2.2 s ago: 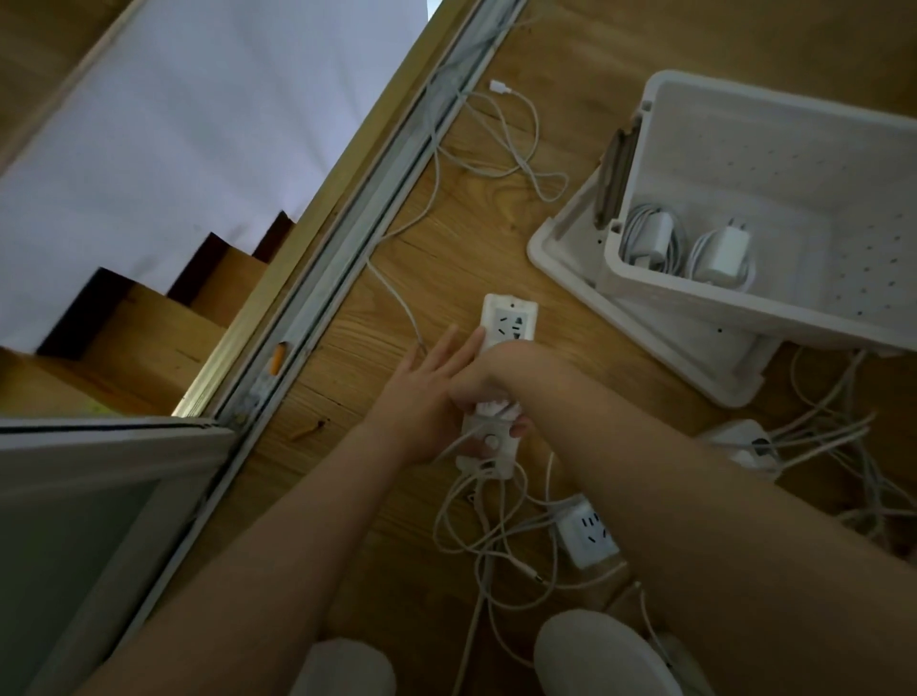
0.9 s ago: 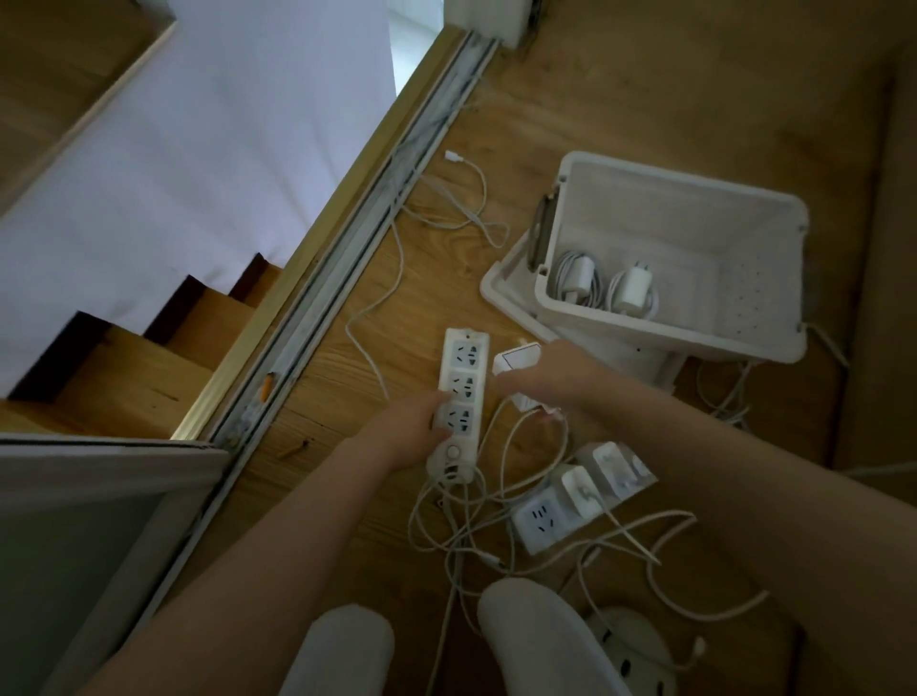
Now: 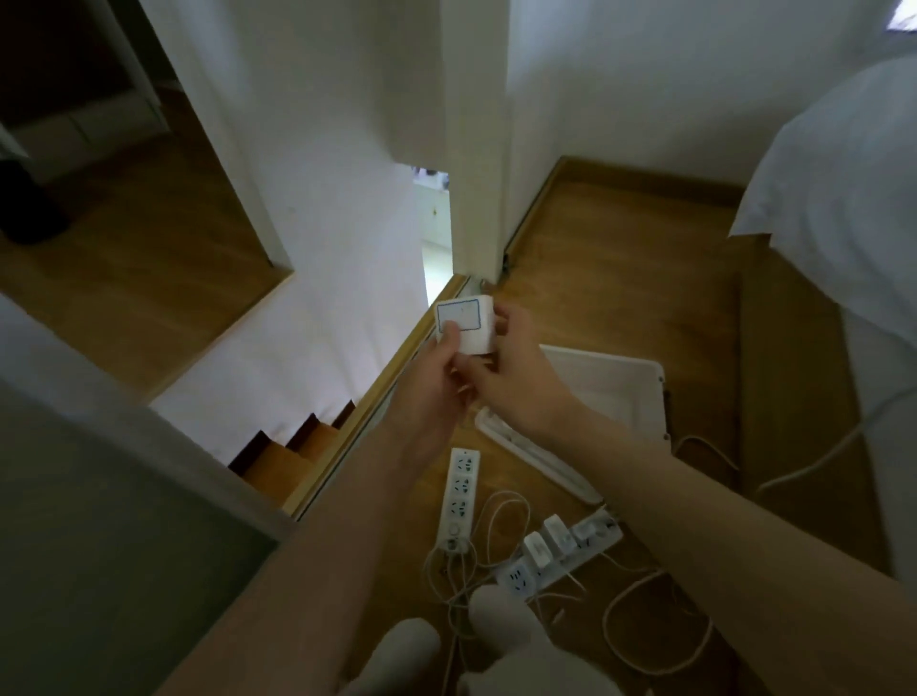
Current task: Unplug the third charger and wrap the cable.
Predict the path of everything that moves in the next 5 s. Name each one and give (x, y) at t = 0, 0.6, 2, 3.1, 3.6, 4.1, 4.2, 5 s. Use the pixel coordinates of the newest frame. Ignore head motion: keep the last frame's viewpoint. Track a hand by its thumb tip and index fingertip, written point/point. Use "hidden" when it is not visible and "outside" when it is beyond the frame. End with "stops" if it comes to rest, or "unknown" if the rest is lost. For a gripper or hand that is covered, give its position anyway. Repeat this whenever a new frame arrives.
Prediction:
white charger with cable: (466, 324) (421, 425) (376, 396) (375, 467) (333, 417) (355, 404) (363, 413) (377, 493)
left hand: (454, 324)/(482, 312) (419, 386)/(452, 430) (333, 381)/(393, 383) (398, 441)/(372, 433) (317, 375)/(318, 386) (319, 384)/(380, 387) (327, 384)/(387, 401) (385, 457)/(374, 468)
right hand: (454, 353)/(479, 305) (456, 472)/(480, 494) (380, 525)/(412, 560) (431, 431)/(468, 477) (371, 515)/(381, 530) (415, 531)/(410, 546) (422, 520)/(430, 546) (465, 451)/(480, 473)

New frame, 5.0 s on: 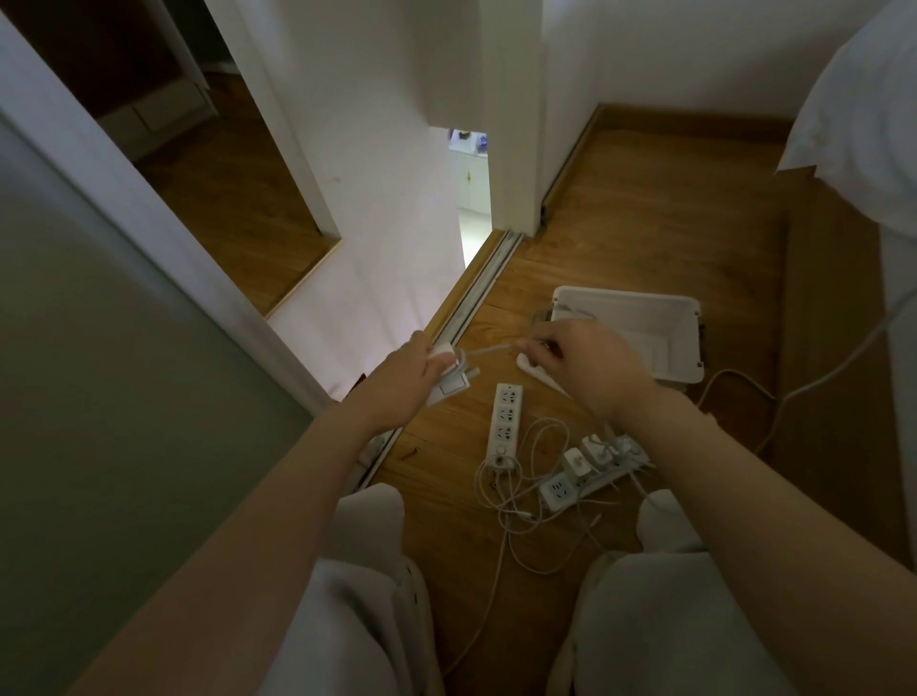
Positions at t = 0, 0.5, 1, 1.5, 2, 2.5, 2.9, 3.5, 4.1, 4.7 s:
white charger with cable: (446, 375) (427, 315) (451, 287) (485, 341) (483, 387) (447, 332) (452, 314) (520, 351) (482, 315) (501, 350)
left hand: (450, 349)/(441, 361) (413, 292)/(411, 301) (424, 277)/(466, 271) (476, 291)/(507, 325) (500, 374)/(484, 346) (448, 335)/(429, 305) (446, 293)/(438, 284) (529, 342)/(529, 312) (486, 307)/(467, 281) (504, 298)/(530, 326)
right hand: (515, 336)/(526, 359) (457, 359)/(442, 359) (472, 359)/(473, 387) (518, 369)/(524, 378) (518, 365)/(519, 366) (501, 344)/(486, 354) (516, 406)/(500, 405) (577, 357)/(568, 293) (526, 360)/(508, 377) (533, 396)/(540, 424)

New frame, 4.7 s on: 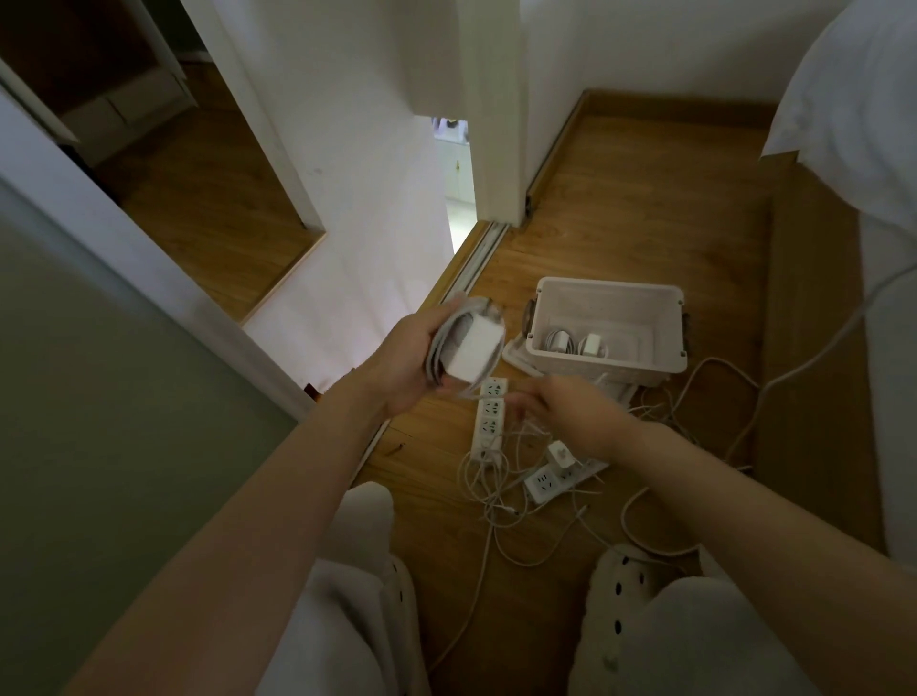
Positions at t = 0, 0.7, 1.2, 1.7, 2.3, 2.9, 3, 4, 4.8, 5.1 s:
white charger with cable: (471, 346) (451, 342) (464, 315) (475, 349) (455, 386) (458, 338) (463, 327) (483, 303) (449, 357) (439, 330)
left hand: (469, 293)/(500, 321) (454, 331)/(440, 319) (446, 293)/(457, 302) (470, 297)/(496, 321) (478, 360)/(462, 370) (467, 311)/(454, 302) (462, 305)/(456, 296) (454, 273)/(502, 278) (469, 301)/(508, 338) (443, 298)/(470, 325)
right hand: (507, 392)/(514, 420) (504, 348)/(502, 369) (468, 414)/(458, 405) (485, 395)/(499, 420) (529, 345)/(539, 366) (486, 365)/(487, 374) (477, 397)/(465, 384) (502, 374)/(498, 375) (504, 386)/(492, 384) (534, 392)/(488, 369)

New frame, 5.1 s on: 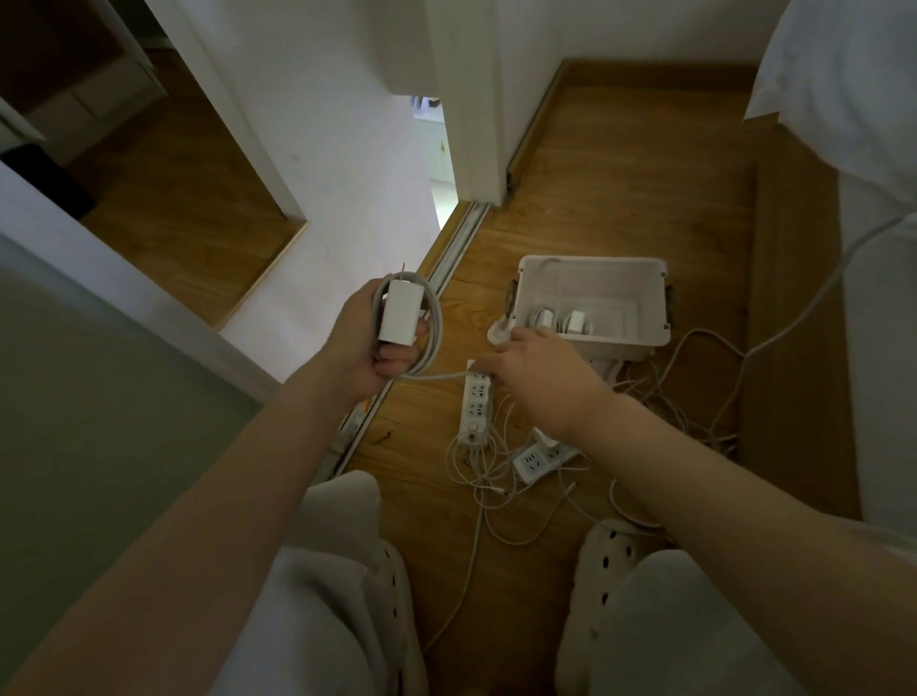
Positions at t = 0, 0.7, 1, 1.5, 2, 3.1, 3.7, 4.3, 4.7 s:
white charger with cable: (403, 314) (374, 309) (379, 364) (419, 358) (427, 324) (453, 344) (436, 307) (402, 304) (376, 285)
left hand: (405, 281)/(432, 307) (382, 279)/(407, 304) (395, 316)/(411, 378) (426, 317)/(434, 363) (411, 285)/(456, 315) (457, 327)/(461, 312) (445, 314)/(431, 279) (406, 304)/(387, 263) (362, 266)/(375, 270)
right hand: (504, 373)/(458, 351) (481, 361)/(457, 337) (544, 349)/(511, 351) (513, 462)/(508, 402) (420, 385)/(446, 329) (489, 330)/(511, 354) (493, 328)/(481, 375) (523, 296)/(513, 314) (486, 402)/(469, 400)

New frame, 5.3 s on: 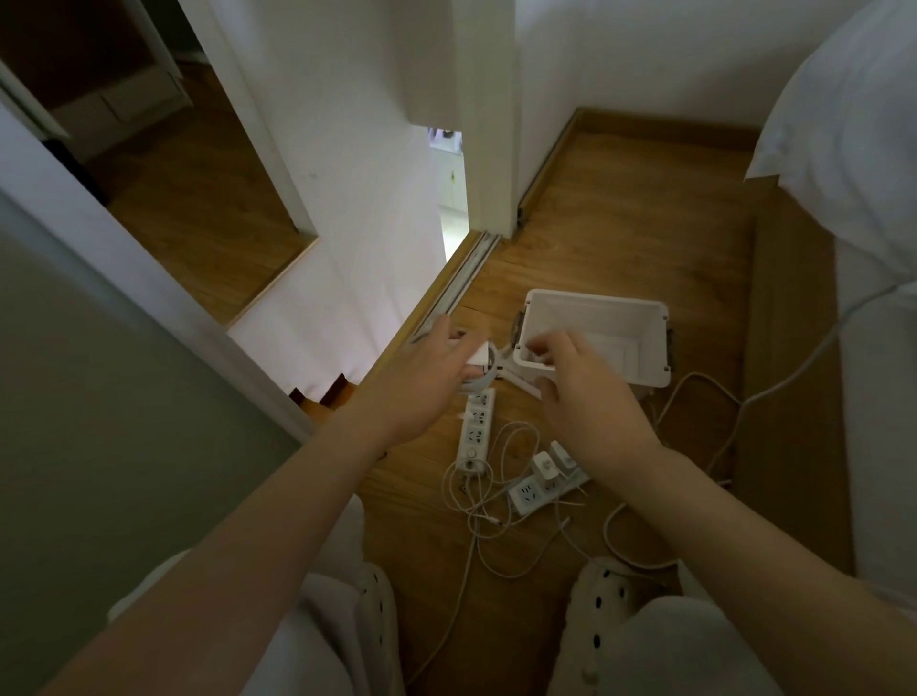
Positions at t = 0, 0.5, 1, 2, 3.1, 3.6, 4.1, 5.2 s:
white charger with cable: (474, 362) (472, 315) (450, 306) (441, 347) (434, 342) (432, 375) (431, 347) (433, 333)
left hand: (473, 361)/(494, 325) (452, 285)/(486, 274) (425, 291)/(468, 289) (441, 337)/(435, 314) (449, 302)/(477, 324) (460, 335)/(462, 349) (444, 332)/(431, 307) (428, 317)/(452, 330)
right hand: (541, 374)/(523, 337) (450, 403)/(444, 369) (461, 382)/(449, 420) (515, 343)/(508, 369) (482, 397)/(480, 424) (498, 362)/(495, 390) (487, 373)/(464, 387) (464, 412)/(448, 438)

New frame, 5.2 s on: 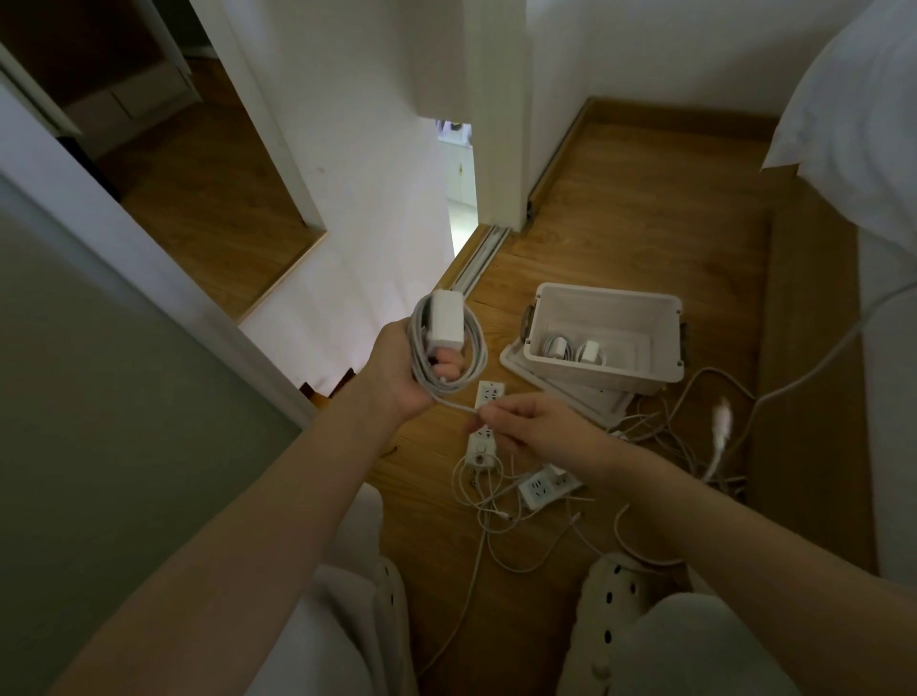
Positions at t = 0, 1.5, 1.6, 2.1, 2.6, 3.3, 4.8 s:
white charger with cable: (446, 327) (469, 369) (464, 351) (471, 327) (509, 315) (506, 334) (485, 354)
left hand: (440, 311)/(465, 325) (500, 393)/(483, 338) (499, 373)/(467, 314) (488, 304)/(460, 301) (521, 301)/(517, 282) (504, 299)/(531, 306) (492, 317)/(508, 332)
right hand: (477, 407)/(461, 433) (526, 359)/(514, 377) (517, 364)/(499, 375) (490, 394)/(466, 380) (509, 383)/(501, 383) (533, 377)/(515, 365) (509, 374)/(500, 365)

